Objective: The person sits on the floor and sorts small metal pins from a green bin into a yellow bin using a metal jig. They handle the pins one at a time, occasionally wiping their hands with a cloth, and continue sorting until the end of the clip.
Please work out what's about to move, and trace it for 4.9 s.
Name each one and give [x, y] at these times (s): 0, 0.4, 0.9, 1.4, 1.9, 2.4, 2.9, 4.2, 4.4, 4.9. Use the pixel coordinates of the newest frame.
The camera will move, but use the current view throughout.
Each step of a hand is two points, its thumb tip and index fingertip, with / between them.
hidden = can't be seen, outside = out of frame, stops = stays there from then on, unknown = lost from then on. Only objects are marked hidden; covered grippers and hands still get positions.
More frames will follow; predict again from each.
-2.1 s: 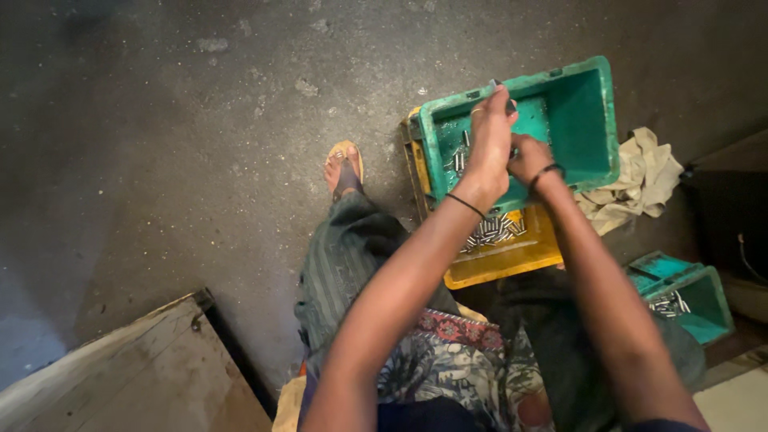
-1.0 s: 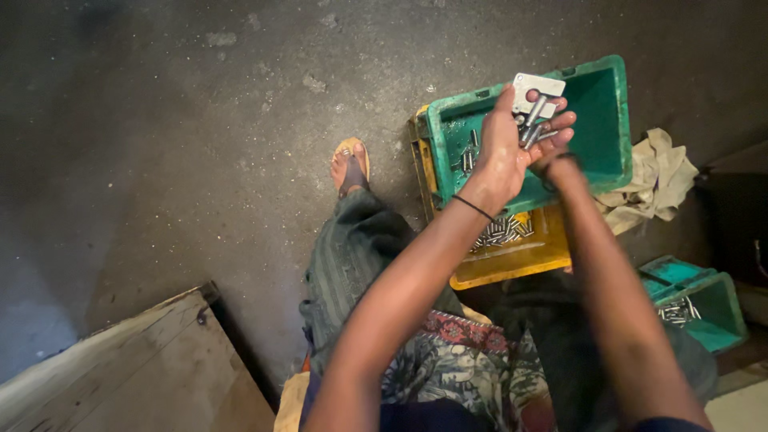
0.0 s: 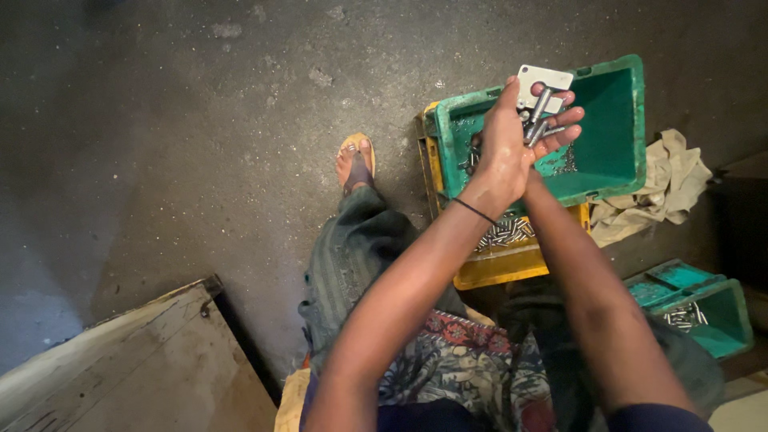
slotted metal gauge plate: [544, 84] [545, 81] [546, 76] [553, 72] [561, 103] [562, 112] stops
handful of steel pins: [538, 119] [538, 117] [536, 115] [534, 117] [546, 140] [541, 146] [546, 145] [550, 151] [549, 151] [546, 146]
small bunch of steel pins: hidden hidden hidden hidden [586, 158] [575, 163] [613, 147] [619, 166] [659, 174] hidden
left hand: [508, 81]/[546, 92] [510, 79]/[541, 91] [508, 74]/[543, 86] [511, 72]/[551, 79] [528, 97]/[556, 107] [531, 104]/[559, 116] stops
right hand: [480, 149]/[488, 127] [468, 159]/[473, 139] [479, 164]/[482, 148] [554, 156]/[563, 139] [591, 160]/[600, 142] [577, 172]/[585, 148] [596, 162]/[622, 133] [581, 174]/[621, 175] [690, 141]/[676, 152] [560, 170]/[590, 145]

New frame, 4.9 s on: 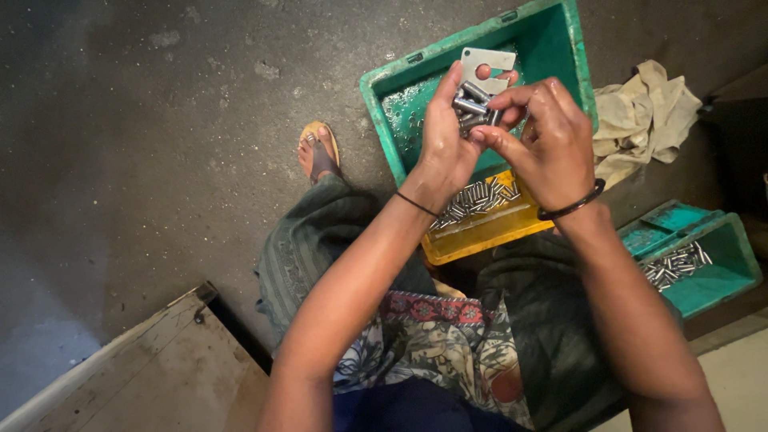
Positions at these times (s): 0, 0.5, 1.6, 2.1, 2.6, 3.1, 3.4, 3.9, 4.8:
slotted metal gauge plate: [487, 68] [483, 67] [487, 65] [494, 61] [492, 59] [490, 57] [490, 54] stops
small bunch of steel pins: hidden hidden [509, 119] [530, 129] [550, 121] [530, 119] [534, 113] [540, 100] [533, 108]
left hand: [452, 65]/[484, 72] [448, 66]/[480, 73] [454, 64]/[484, 71] [459, 58]/[495, 65] [456, 58]/[489, 64] [455, 57]/[489, 62] stops
right hand: [476, 134]/[500, 102] [466, 135]/[485, 115] [485, 123]/[497, 102] [481, 123]/[498, 104] [581, 79]/[559, 93] [486, 112]/[504, 99] [509, 100]/[510, 99] [561, 77]/[539, 103] [481, 109]/[490, 87]

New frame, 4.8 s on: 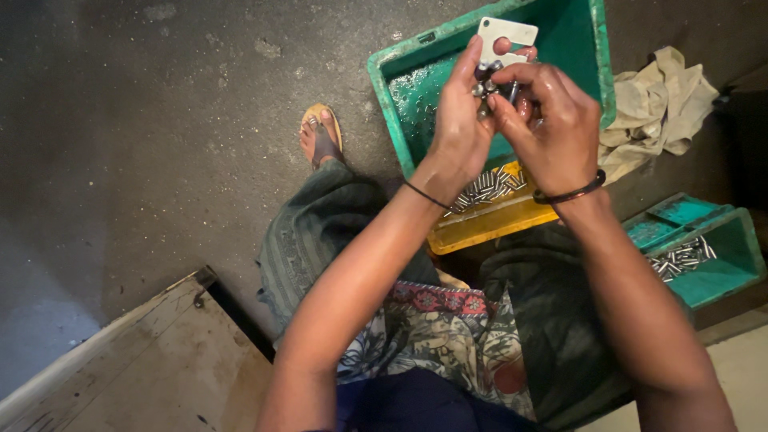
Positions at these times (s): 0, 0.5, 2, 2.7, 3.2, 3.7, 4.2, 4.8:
slotted metal gauge plate: [506, 41] [510, 35] [509, 68] [498, 67] [496, 65] [498, 64] [495, 71] [494, 63]
handful of steel pins: [491, 89] [492, 83] [493, 117] [484, 113] [484, 114] [485, 113] [483, 120] [481, 113]
small bunch of steel pins: [547, 100] [543, 105] [587, 44] [564, 60] [519, 78] stops
left hand: [470, 45]/[504, 48] [470, 36]/[508, 44] [481, 43]/[504, 72] [456, 43]/[492, 72] stops
right hand: [493, 100]/[503, 78] [499, 88]/[519, 81] [563, 55]/[590, 27] [540, 64]/[559, 48] [533, 80]/[541, 67] [531, 80]/[544, 64] [523, 75]/[537, 58] [527, 78]/[544, 53]

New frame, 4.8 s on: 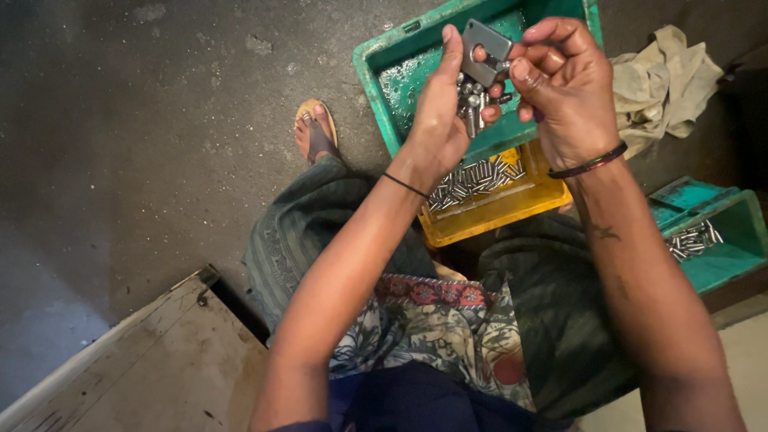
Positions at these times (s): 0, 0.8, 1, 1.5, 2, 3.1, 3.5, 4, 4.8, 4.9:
slotted metal gauge plate: [485, 52] [456, 34] [460, 31] [477, 41] [498, 38] [504, 52] [483, 62] [483, 73] stops
handful of steel pins: [474, 103] [461, 87] [463, 85] [468, 92] [474, 95] [475, 102] [474, 106] [474, 111] stops
small bunch of steel pins: [506, 66] [505, 59] [505, 58] [504, 53] [535, 33] [542, 22] [508, 52] [499, 82] [498, 75] [517, 84]
left hand: [445, 31]/[482, 59] [412, 24]/[450, 41] [416, 23]/[457, 40] [440, 22]/[472, 49] [458, 39]/[497, 41] [463, 52]/[496, 50] [454, 17]/[480, 66] [459, 18]/[480, 74] [458, 13]/[488, 72] [460, 13]/[492, 75]
right hand: [517, 65]/[534, 38] [519, 61]/[515, 54] [513, 64]/[514, 59] [516, 57]/[514, 45] [548, 31]/[540, 32] [558, 23]/[544, 24] [522, 54]/[512, 39] [511, 82]/[510, 66] [513, 63]/[500, 68] [526, 57]/[509, 66]

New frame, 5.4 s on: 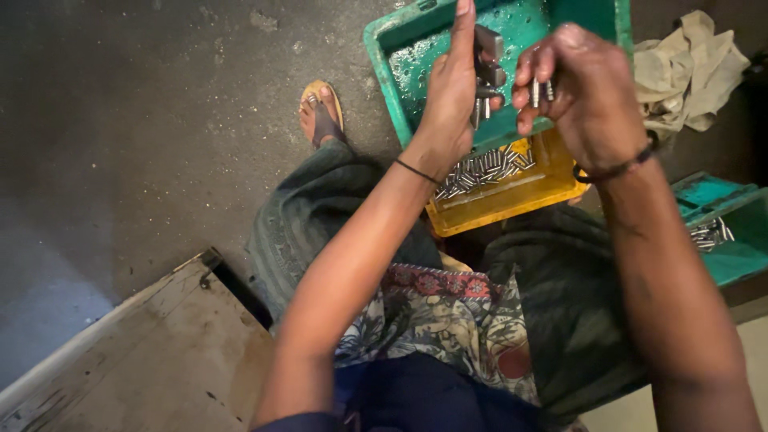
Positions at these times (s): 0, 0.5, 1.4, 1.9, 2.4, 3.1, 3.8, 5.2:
slotted metal gauge plate: [488, 53] [486, 49] [491, 49] [450, 24] [476, 33] [488, 41] [465, 24] [509, 48]
handful of steel pins: [482, 101] [479, 99] [487, 95] [476, 64] [481, 81] [484, 90] [477, 64] [493, 92]
small bunch of steel pins: [541, 91] [529, 84] [545, 55] [522, 94] [508, 57] [511, 52] [532, 84] [560, 58]
left hand: [462, 6]/[490, 56] [455, 4]/[481, 47] [466, 9]/[502, 43] [417, 7]/[464, 21] outside/[485, 31] [465, 4]/[500, 33] [428, 11]/[470, 28] [485, 14]/[517, 52]
right hand: [566, 38]/[551, 73] [486, 94]/[508, 77] [519, 58]/[516, 43] [483, 96]/[508, 81] [528, 55]/[518, 42] [530, 45]/[518, 44] [493, 83]/[513, 80] [530, 48]/[524, 38]

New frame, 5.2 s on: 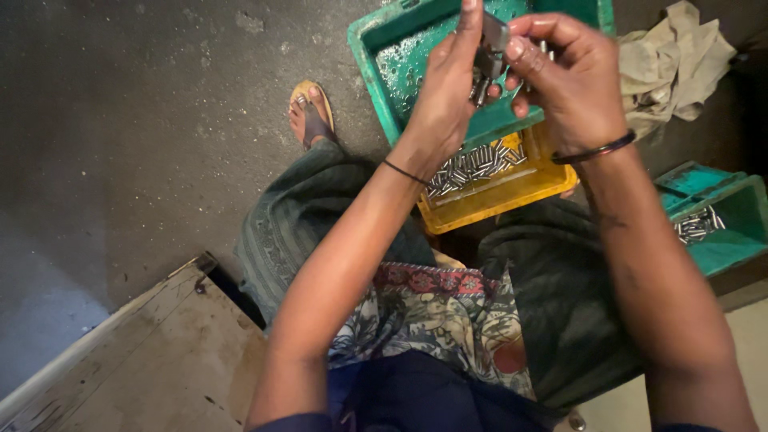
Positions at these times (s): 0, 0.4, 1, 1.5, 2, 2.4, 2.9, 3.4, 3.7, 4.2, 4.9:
slotted metal gauge plate: [493, 43] [453, 29] [454, 44] [447, 47] [448, 46] [458, 55] [458, 58] [462, 59] [462, 62] [434, 50] [445, 52]
handful of steel pins: [480, 88] [461, 69] [454, 74] [451, 71] [452, 70] [451, 82] [451, 81] [452, 86] [456, 87] [441, 80] [447, 79]
small bunch of steel pins: [544, 52] [518, 85] [507, 64] [516, 75] [517, 65] [514, 60] [507, 62] [503, 72] [494, 73] [501, 82] [499, 74]
left hand: [467, 9]/[502, 47] [419, 4]/[461, 26] [437, 15]/[456, 45] [423, 20]/[452, 47] [424, 23]/[456, 45] [435, 25]/[462, 52] [436, 26]/[458, 59] [441, 29]/[458, 61] [443, 33]/[468, 66] [409, 30]/[441, 49] [425, 27]/[455, 53]
right hand: [513, 43]/[508, 33] [515, 38]/[512, 58] [504, 41]/[490, 33] [537, 19]/[512, 51] [485, 54]/[485, 51] [490, 53]/[476, 44] [488, 54]/[474, 47] [480, 60]/[471, 55] [474, 61]/[474, 64] [492, 51]/[484, 51] [498, 52]/[491, 38]

